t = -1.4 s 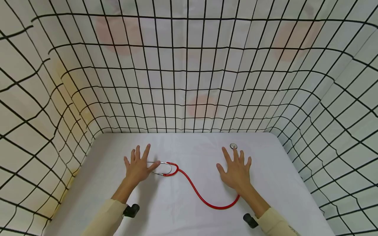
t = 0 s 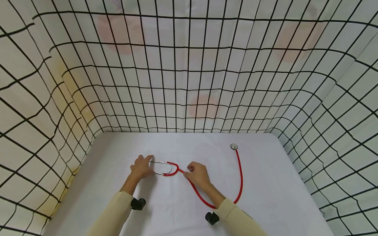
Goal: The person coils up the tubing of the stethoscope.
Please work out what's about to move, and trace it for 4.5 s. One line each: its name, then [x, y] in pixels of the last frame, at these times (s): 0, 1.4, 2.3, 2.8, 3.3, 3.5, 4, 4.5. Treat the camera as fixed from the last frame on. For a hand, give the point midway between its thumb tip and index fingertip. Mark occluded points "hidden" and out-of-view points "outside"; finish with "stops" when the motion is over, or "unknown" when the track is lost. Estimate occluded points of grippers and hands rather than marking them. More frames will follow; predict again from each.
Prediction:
red stethoscope: [184, 172] [183, 176] [198, 167] [203, 165] [203, 165] [203, 165] [205, 163] [202, 166]
left hand: [155, 164] [152, 169] [161, 166] [161, 164] [161, 160] [164, 161] [164, 164] [160, 161]
right hand: [189, 171] [191, 178] [206, 169] [212, 167] [211, 167] [212, 167] [214, 166] [213, 171]

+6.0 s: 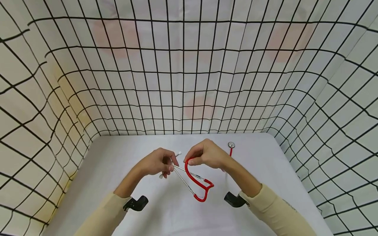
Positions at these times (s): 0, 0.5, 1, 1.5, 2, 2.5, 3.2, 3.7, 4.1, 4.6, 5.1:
red stethoscope: [198, 178] [200, 174] [202, 165] [199, 154] [194, 149] [181, 151] [191, 169] [198, 167] [199, 158] [190, 152] [184, 152]
left hand: [178, 168] [184, 166] [185, 161] [184, 151] [179, 147] [167, 149] [177, 165] [185, 165] [184, 158] [178, 150] [171, 150]
right hand: [190, 161] [189, 160] [191, 157] [188, 156] [184, 162] [188, 166] [199, 148] [202, 150] [198, 158] [188, 170] [186, 172]

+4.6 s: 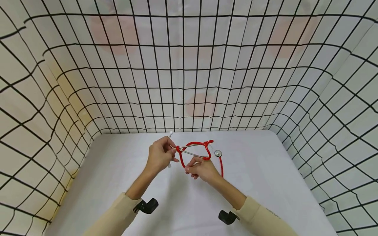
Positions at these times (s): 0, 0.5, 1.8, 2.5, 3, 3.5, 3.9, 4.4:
red stethoscope: [191, 151] [185, 151] [195, 171] [202, 168] [194, 151] [187, 149] [182, 150] [181, 150]
left hand: [178, 149] [171, 149] [182, 165] [187, 165] [180, 152] [173, 148] [168, 148] [167, 149]
right hand: [189, 168] [187, 171] [196, 151] [195, 157] [190, 161] [188, 162] [187, 164] [192, 163]

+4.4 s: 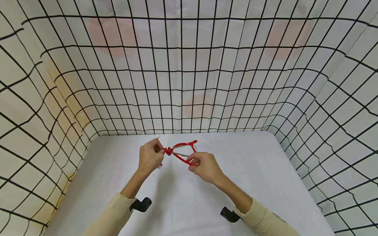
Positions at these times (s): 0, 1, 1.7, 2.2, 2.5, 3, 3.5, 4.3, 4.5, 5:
red stethoscope: [179, 151] [177, 153] [195, 165] [195, 163] [196, 164] [198, 162] [200, 152] [184, 146] [185, 147] [181, 145]
left hand: [165, 150] [167, 152] [181, 163] [183, 164] [184, 165] [184, 163] [185, 153] [173, 146] [173, 149] [169, 147]
right hand: [191, 164] [187, 160] [198, 143] [200, 144] [201, 144] [199, 146] [195, 152] [191, 158] [196, 156] [204, 160]

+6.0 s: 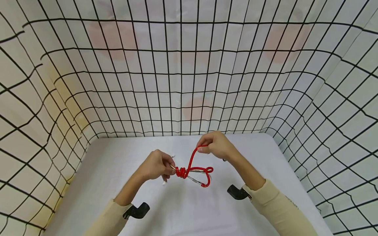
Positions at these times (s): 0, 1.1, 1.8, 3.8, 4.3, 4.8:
red stethoscope: [190, 170] [190, 151] [180, 149] [196, 165] [192, 153] [188, 150]
left hand: [178, 172] [179, 153] [169, 151] [183, 165] [180, 154] [176, 151]
right hand: [199, 150] [192, 163] [193, 169] [200, 160] [193, 162] [187, 165]

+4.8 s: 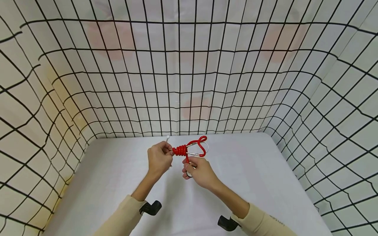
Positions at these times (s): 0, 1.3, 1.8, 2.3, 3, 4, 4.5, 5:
red stethoscope: [187, 150] [192, 154] [193, 170] [192, 171] [196, 167] [186, 162] [176, 152] [183, 157]
left hand: [174, 151] [179, 154] [181, 169] [181, 170] [185, 171] [175, 162] [165, 152] [169, 157]
right hand: [186, 165] [197, 163] [205, 154] [203, 153] [204, 145] [196, 159] [197, 183] [212, 168]

